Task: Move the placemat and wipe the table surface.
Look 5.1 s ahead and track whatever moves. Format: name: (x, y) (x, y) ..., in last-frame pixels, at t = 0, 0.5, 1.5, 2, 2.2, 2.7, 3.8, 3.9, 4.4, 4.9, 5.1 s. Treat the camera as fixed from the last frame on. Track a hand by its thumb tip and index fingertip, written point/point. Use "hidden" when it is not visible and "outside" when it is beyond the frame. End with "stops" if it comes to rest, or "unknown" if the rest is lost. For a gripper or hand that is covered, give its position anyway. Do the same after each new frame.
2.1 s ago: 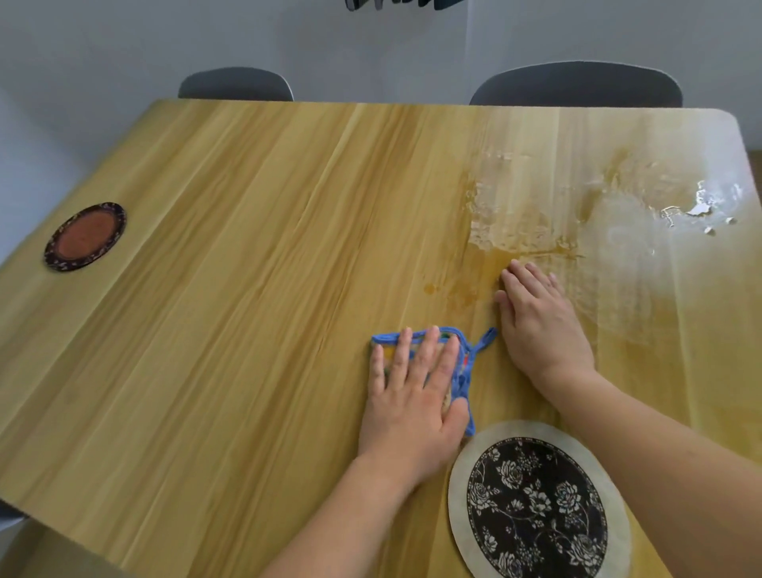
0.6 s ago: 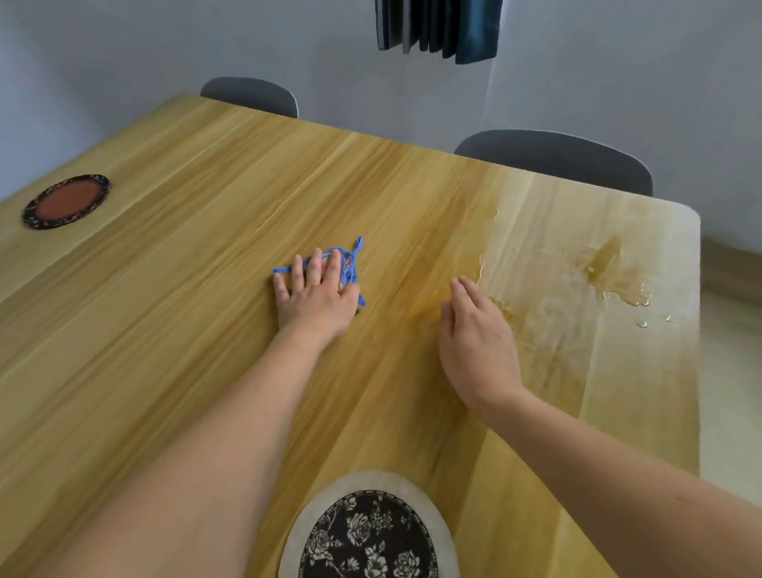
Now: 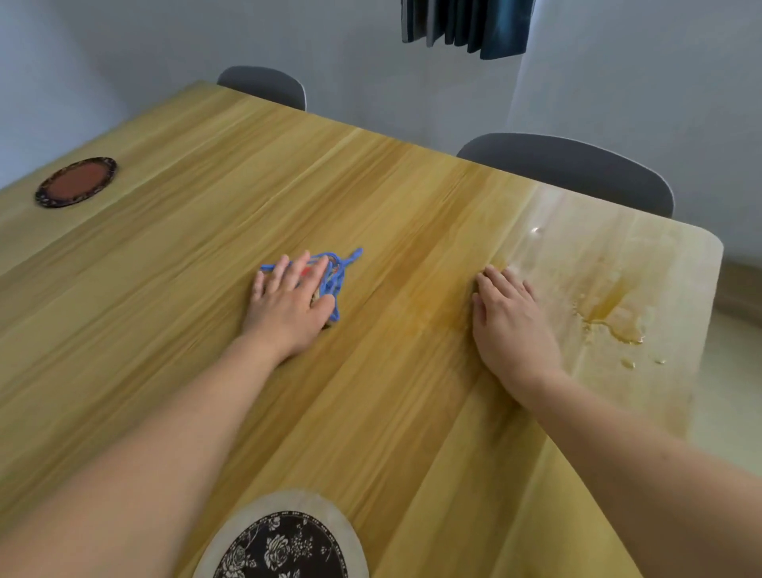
polka-dot cloth with blue trim: (305, 286) (390, 274) (501, 184) (426, 157) (491, 135) (454, 125) (576, 113) (586, 117) (556, 123) (516, 156) (569, 160)
left hand: (328, 293)/(323, 257) (420, 300)/(427, 259) (456, 264)/(457, 225) (395, 207)/(379, 182) (447, 212)/(441, 181) (418, 180)/(409, 156) (526, 196)/(532, 174) (539, 208)/(547, 187) (502, 207)/(502, 181) (454, 230)/(453, 202) (499, 248)/(494, 216)
right hand: (479, 295)/(481, 274) (477, 296)/(479, 277) (518, 209)/(514, 207) (521, 213)/(515, 205) (519, 212)/(514, 203) (521, 211)/(515, 206) (573, 217)/(568, 208) (573, 214)/(566, 207) (571, 214)/(566, 198) stops

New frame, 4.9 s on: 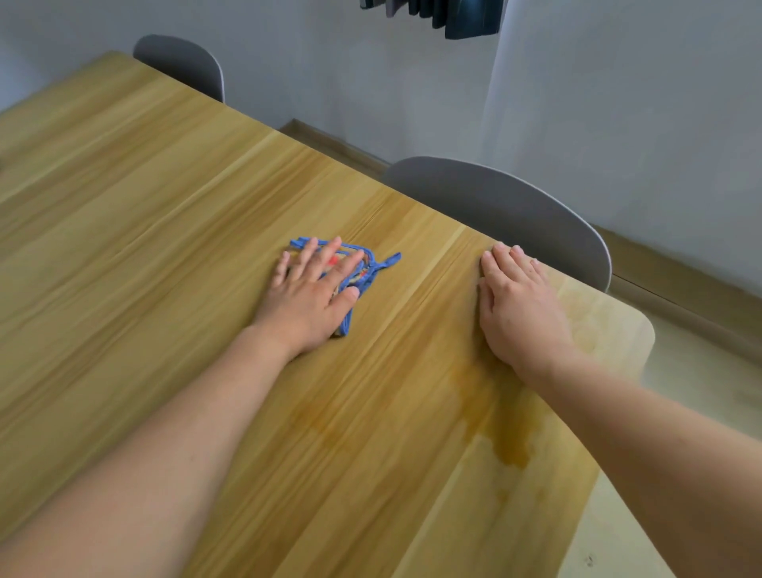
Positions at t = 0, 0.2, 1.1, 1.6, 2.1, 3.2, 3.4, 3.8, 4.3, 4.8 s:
polka-dot cloth with blue trim: (331, 279) (369, 311) (279, 485) (216, 503) outside outside outside outside outside outside
round floral placemat with beige rim: hidden hidden outside outside outside outside outside outside (131, 425) (124, 423)
left hand: (350, 287)/(356, 248) (393, 319)/(396, 275) (315, 485)/(345, 410) (281, 472)/(287, 407) (229, 542)/(251, 466) outside outside outside (33, 411)/(51, 392) outside/(227, 527)
right hand: (485, 278)/(489, 250) (485, 281)/(490, 252) (391, 490)/(412, 445) outside/(388, 520) (344, 566)/(379, 506) outside outside outside (169, 419)/(195, 375) outside

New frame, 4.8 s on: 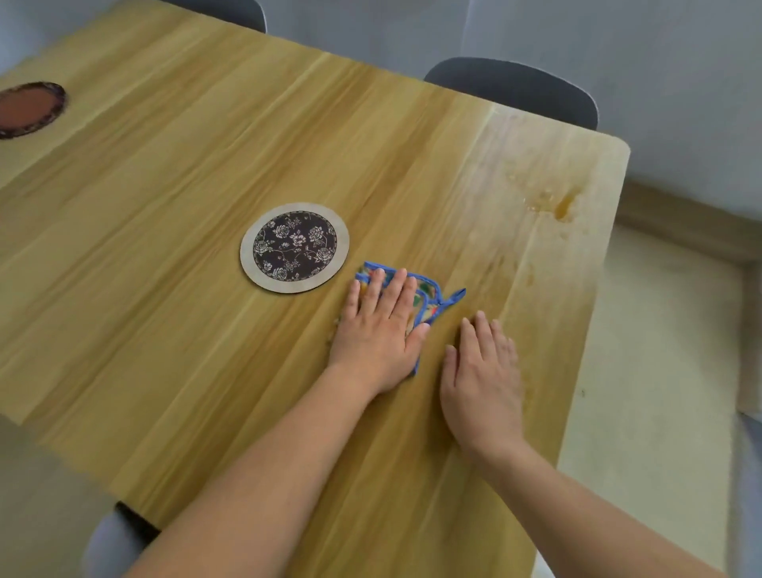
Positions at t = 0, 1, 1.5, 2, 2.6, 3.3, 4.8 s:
polka-dot cloth with blue trim: (396, 312) (253, 445) (270, 531) outside outside outside (402, 392)
left hand: (424, 326)/(407, 278) (274, 449)/(274, 388) (297, 524)/(293, 450) (349, 577)/(326, 498) (277, 547)/(283, 543) outside/(311, 542) (387, 422)/(360, 402)
right hand: (453, 351)/(468, 327) (449, 361)/(470, 327) (421, 482)/(424, 438) (428, 547)/(415, 493) outside/(352, 554) (363, 574)/(342, 535) (411, 383)/(389, 373)

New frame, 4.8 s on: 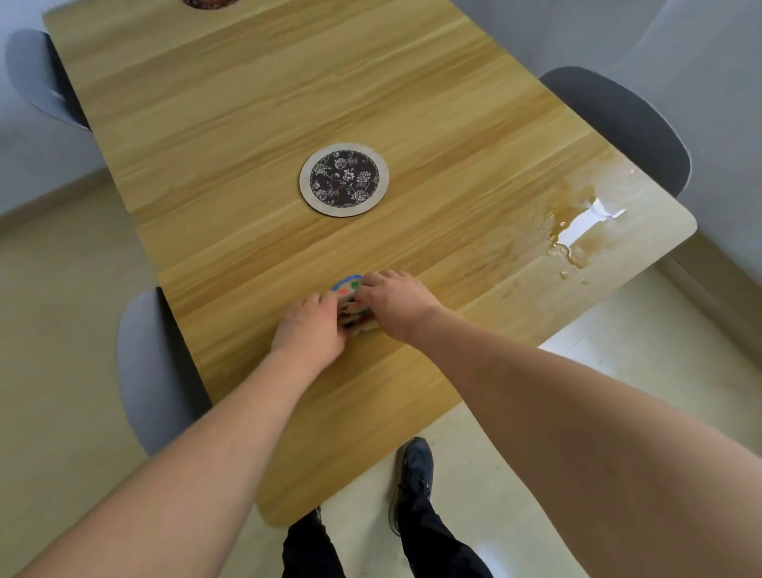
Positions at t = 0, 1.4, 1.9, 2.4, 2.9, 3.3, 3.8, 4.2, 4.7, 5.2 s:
polka-dot cloth with blue trim: (352, 304) (482, 336) (442, 225) (548, 302) (503, 208) (596, 275) (530, 170) (608, 250) (571, 162) (657, 235)
left hand: (339, 324)/(331, 303) (463, 343)/(459, 331) (435, 238)/(422, 229) (557, 319)/(532, 312) (496, 226)/(488, 213) (598, 284)/(585, 284) (520, 183)/(514, 177) (604, 262)/(596, 258) (554, 170)/(552, 165) (651, 249)/(641, 246)
right hand: (370, 308)/(360, 294) (503, 330)/(482, 317) (463, 216)/(450, 211) (570, 282)/(547, 284) (522, 202)/(503, 199) (632, 275)/(615, 273) (551, 162)/(535, 163) (649, 259)/(628, 251) (597, 147)/(578, 148) (716, 253)/(693, 238)

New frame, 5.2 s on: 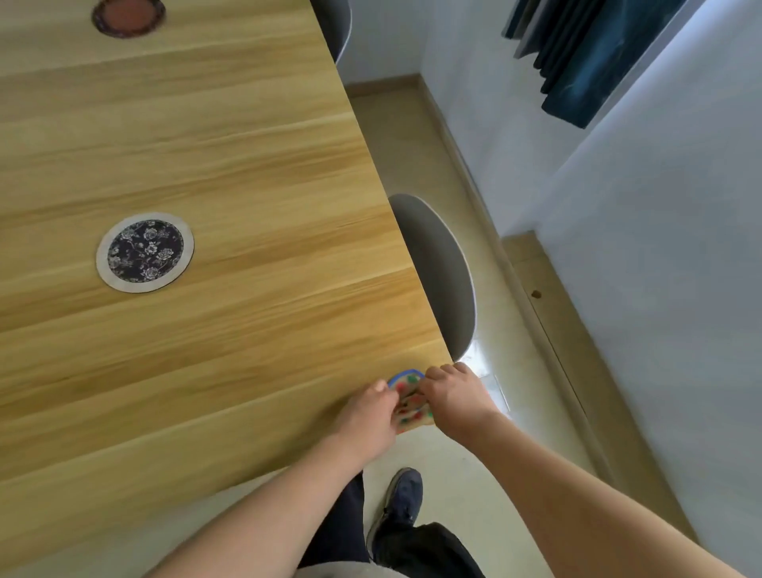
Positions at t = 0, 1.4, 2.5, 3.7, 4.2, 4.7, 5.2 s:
polka-dot cloth with blue trim: (410, 399) (408, 304) (291, 391) outside outside outside outside
left hand: (393, 413)/(395, 404) (382, 301)/(390, 296) (273, 366)/(277, 354) outside outside outside outside
right hand: (451, 437)/(436, 415) (433, 308)/(427, 304) (332, 352)/(342, 365) outside outside outside outside

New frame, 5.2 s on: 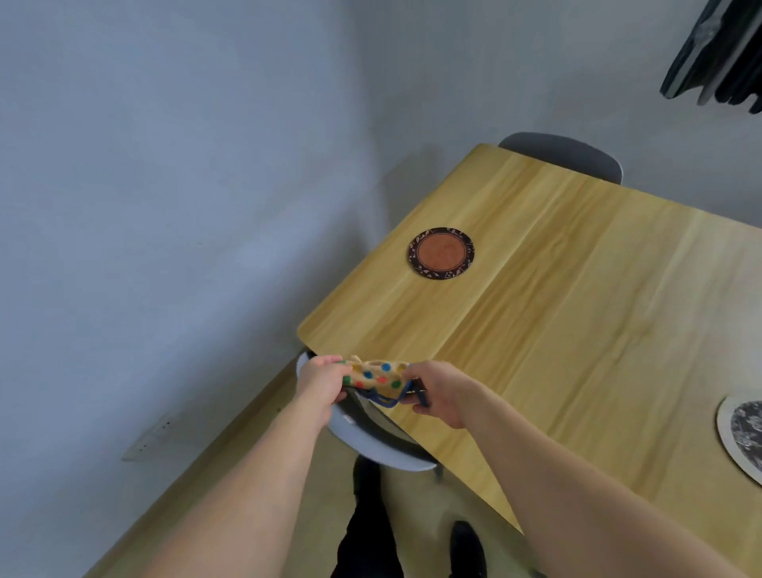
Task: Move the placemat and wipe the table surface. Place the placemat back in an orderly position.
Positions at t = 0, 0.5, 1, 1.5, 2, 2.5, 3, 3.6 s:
polka-dot cloth with blue trim: (377, 380) (314, 332) (318, 339) hidden hidden hidden hidden hidden
round floral placemat with beige rim: (747, 436) (747, 436) (747, 436) (747, 436) (747, 436) (747, 436) (747, 441) (626, 363)
round brown placemat with dark patterned rim: (441, 253) (441, 253) (441, 253) (434, 258) (530, 306) (526, 320) stops
left hand: (347, 368)/(344, 358) (303, 318)/(308, 314) (367, 258)/(369, 256) (410, 247)/(408, 247) (506, 282)/(505, 279) (625, 316)/(634, 316) (715, 415)/(721, 413) (599, 343)/(581, 351)
right hand: (404, 377)/(395, 381) (327, 337)/(326, 349) (419, 282)/(415, 288) (453, 268)/(452, 270) (570, 321)/(569, 319) (744, 398)/(750, 417) outside (683, 388)/(677, 378)

